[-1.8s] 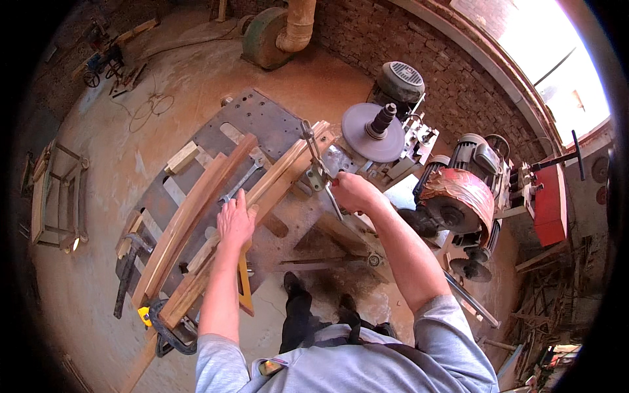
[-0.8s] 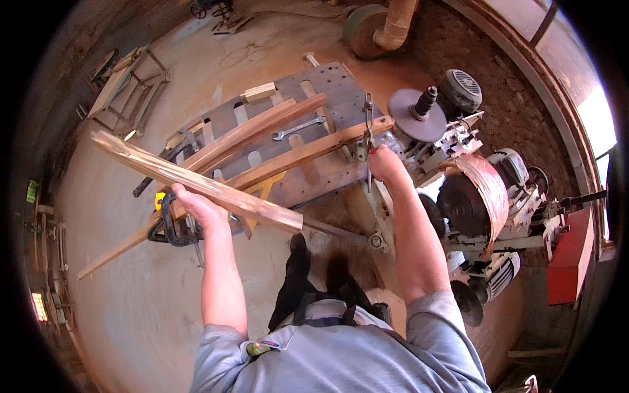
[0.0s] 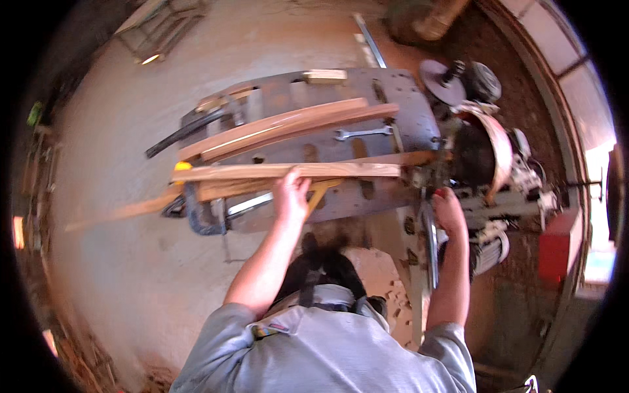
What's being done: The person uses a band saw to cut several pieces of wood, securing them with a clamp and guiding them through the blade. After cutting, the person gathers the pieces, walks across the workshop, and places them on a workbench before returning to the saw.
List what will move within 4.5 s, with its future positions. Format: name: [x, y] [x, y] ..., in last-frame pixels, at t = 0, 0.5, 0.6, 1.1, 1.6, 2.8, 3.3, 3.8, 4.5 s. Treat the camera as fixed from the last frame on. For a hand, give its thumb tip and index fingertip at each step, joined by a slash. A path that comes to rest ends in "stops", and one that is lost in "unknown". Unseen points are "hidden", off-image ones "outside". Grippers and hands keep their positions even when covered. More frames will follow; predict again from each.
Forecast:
light curved wooden slat: [290, 171] [292, 178] [294, 180] [317, 170] [355, 189] [376, 187] [377, 184] [373, 171] [364, 146]
red-handled toggle clamp: [436, 175] [434, 196] [434, 198] [434, 210] [443, 215] [434, 214] [429, 206] [430, 191] [426, 164]
metal sliding saw table: [314, 147] [332, 155] [334, 154] [334, 166] [334, 166] [346, 169] [345, 164] [345, 156] [341, 139]
left hand: [295, 170]/[295, 168] [283, 183]/[287, 197] [278, 191]/[272, 187] [301, 181]/[304, 161] [384, 196]/[382, 183] [380, 186]/[380, 180] [353, 207]/[355, 178] [355, 194]/[356, 166] [353, 172]/[352, 141]
right hand: [435, 196]/[437, 194] [428, 222]/[433, 219] [426, 226]/[432, 224] [423, 242]/[430, 239] [430, 248]/[436, 241] [420, 245]/[429, 241] [415, 240]/[423, 236] [417, 222]/[425, 220] [421, 192]/[426, 192]

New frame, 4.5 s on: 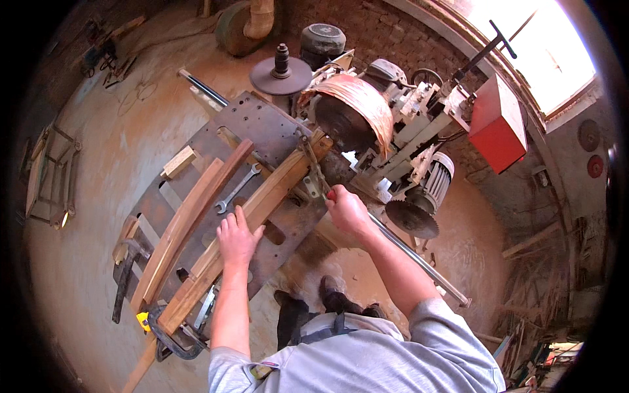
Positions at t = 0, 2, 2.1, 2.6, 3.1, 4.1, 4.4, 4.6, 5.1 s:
light curved wooden slat: [251, 201] [192, 151] [190, 148] [170, 152] [154, 221] [211, 294] [247, 313] [308, 296] [480, 340]
red-handled toggle clamp: [316, 172] [234, 119] [233, 119] [229, 118] [245, 131] [348, 188] [377, 208] [373, 215] [373, 215]
metal sliding saw table: [229, 204] [191, 165] [190, 163] [182, 165] [186, 181] [245, 232] [265, 247] [246, 248] [246, 248]
left hand: [261, 229]/[238, 207] [196, 170]/[182, 154] [190, 164]/[179, 151] [162, 153]/[162, 164] [148, 262]/[157, 265] [226, 357]/[233, 364] [252, 372]/[256, 378] [300, 374]/[293, 368] [406, 381]/[428, 361]
right hand: [330, 202]/[334, 195] [242, 137]/[249, 134] [241, 132]/[247, 134] [241, 130]/[247, 132] [256, 145]/[258, 147] [367, 214]/[368, 206] [396, 233]/[399, 219] [396, 294]/[405, 273] [474, 348]/[469, 344]

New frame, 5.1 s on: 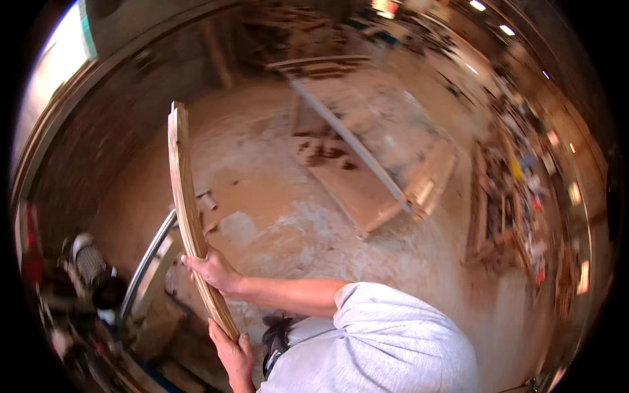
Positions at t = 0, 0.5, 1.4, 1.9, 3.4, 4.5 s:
light curved wooden slat: [191, 226] [357, 196] [414, 185] hidden hidden hidden
two-tone curved wooden slat: hidden hidden hidden hidden outside [166, 361]
left hand: [241, 337]/[209, 319] [321, 282]/[312, 254] [268, 338]/[255, 334] [283, 350]/[270, 352] outside outside
right hand: [184, 258]/[188, 255] [344, 207]/[347, 208] [411, 172]/[417, 172] [342, 182]/[341, 182] [111, 326]/[111, 320] [117, 361]/[113, 353]

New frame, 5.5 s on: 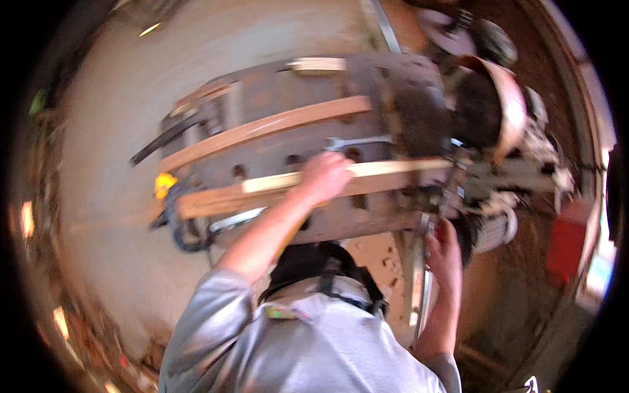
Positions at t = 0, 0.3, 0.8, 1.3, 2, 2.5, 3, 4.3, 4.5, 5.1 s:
two-tone curved wooden slat: [349, 171] [357, 165] [359, 156] [356, 146] [345, 139] [347, 133] [349, 123] [336, 110] [332, 103] [233, 148]
red-handled toggle clamp: [444, 196] [433, 190] [430, 182] [425, 170] [423, 157] [422, 147] [417, 139] [432, 119] [424, 111] [420, 100]
metal sliding saw table: [314, 150] [314, 150] [328, 137] [327, 134] [324, 124] [324, 119] [326, 111] [289, 107] [289, 107] [292, 101]
left hand: [349, 174]/[346, 167] [338, 171]/[336, 160] [330, 187]/[326, 146] [327, 178]/[324, 141] [331, 171]/[325, 135] [333, 164]/[325, 129] [328, 155]/[319, 124] [342, 113]/[327, 102] [334, 102]/[323, 104] [263, 173]/[241, 152]
right hand: [429, 236]/[442, 217] [421, 229]/[432, 222] [419, 218]/[427, 213] [417, 208]/[423, 203] [420, 192]/[423, 189] [419, 179]/[424, 177] [412, 172]/[417, 170] [433, 147]/[432, 148] [429, 142]/[429, 145] [423, 123]/[423, 125]

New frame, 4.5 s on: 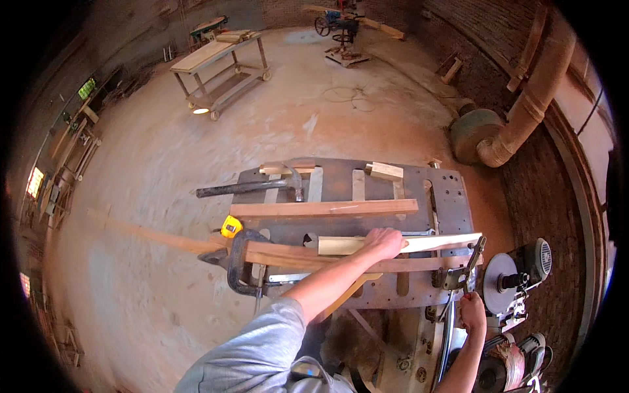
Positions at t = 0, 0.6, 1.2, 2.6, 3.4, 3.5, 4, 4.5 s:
two-tone curved wooden slat: [401, 244] [325, 242] [306, 275] [372, 314] [396, 313] [396, 313] [414, 316] [412, 311]
red-handled toggle clamp: [468, 270] [467, 261] [473, 272] [461, 351] [461, 345] [463, 346] [457, 342] [457, 337]
metal sliding saw table: [359, 231] [365, 229] [371, 234] [362, 272] [362, 272] [362, 272] [362, 272] [369, 272]
left hand: [404, 243]/[392, 242] [337, 275]/[327, 250] [298, 274]/[299, 269] [343, 321]/[350, 304] [405, 322]/[403, 310] [405, 320]/[402, 309] [399, 319]/[400, 309] [382, 331]/[399, 304]
right hand: [464, 297]/[463, 299] [463, 281]/[462, 282] [465, 295]/[466, 291] [440, 381]/[446, 376] [443, 378]/[449, 369] [443, 376]/[448, 370] [434, 374]/[443, 370] [437, 367]/[444, 364]

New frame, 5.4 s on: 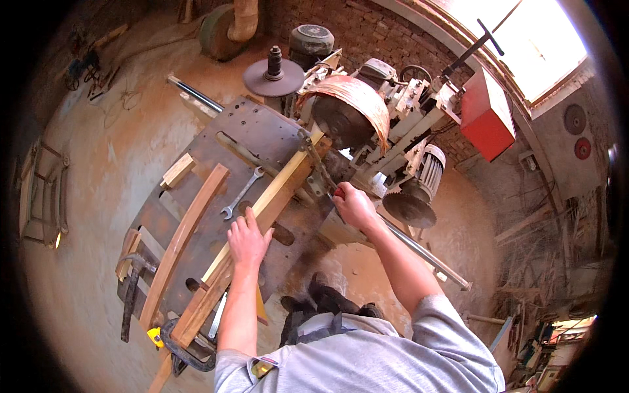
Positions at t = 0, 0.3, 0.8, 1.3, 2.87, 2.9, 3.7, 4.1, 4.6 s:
two-tone curved wooden slat: [259, 204] [246, 188] [225, 162] [215, 155] [156, 206] [157, 208] [175, 236] [202, 242] [428, 301]
red-handled toggle clamp: [318, 170] [296, 157] [259, 129] [245, 121] [240, 113] [242, 111] [297, 143] [302, 162] [412, 246]
metal sliding saw table: [234, 206] [224, 198] [208, 172] [200, 165] [172, 177] [173, 175] [209, 190] [190, 216] [323, 313]
left hand: [271, 232]/[248, 209] [252, 220]/[231, 197] [223, 195]/[207, 173] [213, 186]/[198, 164] [157, 233]/[165, 239] [158, 240]/[166, 245] [188, 289]/[196, 293] [199, 303]/[203, 297] [346, 368]/[357, 351]
right hand: [336, 198]/[340, 191] [313, 185]/[318, 180] [272, 163]/[278, 159] [260, 153]/[266, 150] [261, 124]/[265, 122] [263, 123]/[266, 121] [316, 161]/[319, 155] [325, 181]/[335, 160] [388, 335]/[386, 331]

